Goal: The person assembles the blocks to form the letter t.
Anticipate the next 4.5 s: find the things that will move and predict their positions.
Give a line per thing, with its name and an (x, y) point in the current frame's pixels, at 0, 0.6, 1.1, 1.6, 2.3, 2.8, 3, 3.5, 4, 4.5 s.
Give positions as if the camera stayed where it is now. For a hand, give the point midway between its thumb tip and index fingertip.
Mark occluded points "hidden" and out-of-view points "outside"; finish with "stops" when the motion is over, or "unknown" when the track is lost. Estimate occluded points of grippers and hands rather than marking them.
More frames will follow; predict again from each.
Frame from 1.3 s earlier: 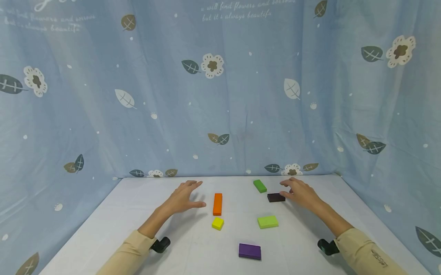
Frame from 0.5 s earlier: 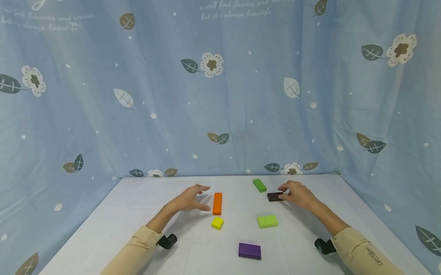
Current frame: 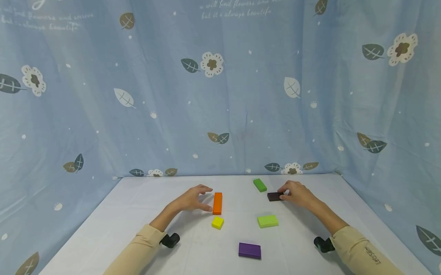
long orange block: (218, 203) (218, 203) (218, 203) (217, 203) (217, 203) (217, 202) (217, 202) (219, 199) (225, 198) (229, 199)
left hand: (211, 202) (214, 205) (215, 205) (214, 205) (214, 205) (213, 204) (214, 203) (217, 201) (222, 200) (226, 202)

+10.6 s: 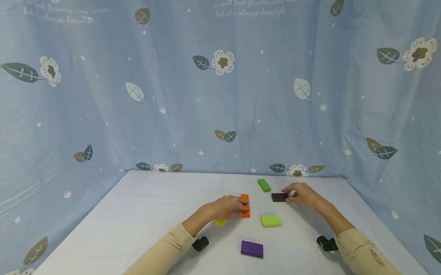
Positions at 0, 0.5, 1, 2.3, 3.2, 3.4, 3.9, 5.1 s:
dark brown block: (280, 197) (280, 198) (276, 196) (263, 192) (260, 191) (259, 191) (256, 191) (253, 192)
right hand: (284, 198) (284, 200) (280, 198) (267, 194) (263, 193) (262, 193) (259, 192) (256, 195)

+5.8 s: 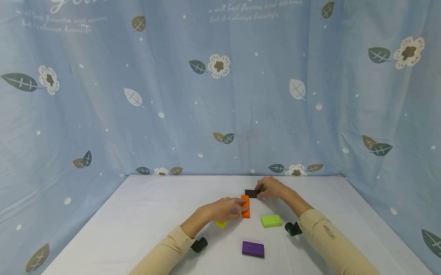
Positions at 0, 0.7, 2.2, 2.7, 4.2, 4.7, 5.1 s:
left hand: (243, 216) (244, 215) (243, 217) (246, 225) (248, 250) stops

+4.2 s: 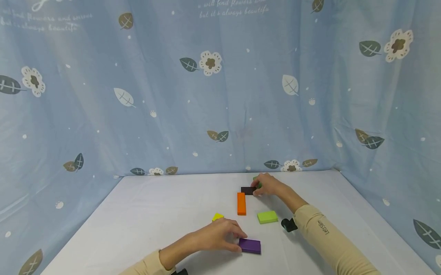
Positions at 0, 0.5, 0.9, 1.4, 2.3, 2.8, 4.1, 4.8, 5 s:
purple block: (249, 246) (249, 246) (249, 247) (248, 247) (249, 248) (248, 246) (245, 235) (240, 217) (238, 212)
left hand: (243, 248) (243, 249) (242, 249) (242, 250) (242, 250) (241, 249) (238, 238) (234, 220) (232, 215)

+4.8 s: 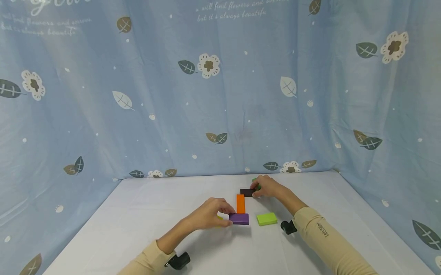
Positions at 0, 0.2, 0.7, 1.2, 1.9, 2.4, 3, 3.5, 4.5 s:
purple block: (238, 218) (237, 214) (233, 203) (231, 197) (230, 193) (231, 191) (232, 188) (232, 189) (232, 192)
left hand: (232, 222) (231, 217) (226, 207) (226, 201) (225, 195) (226, 193) (227, 190) (227, 191) (227, 194)

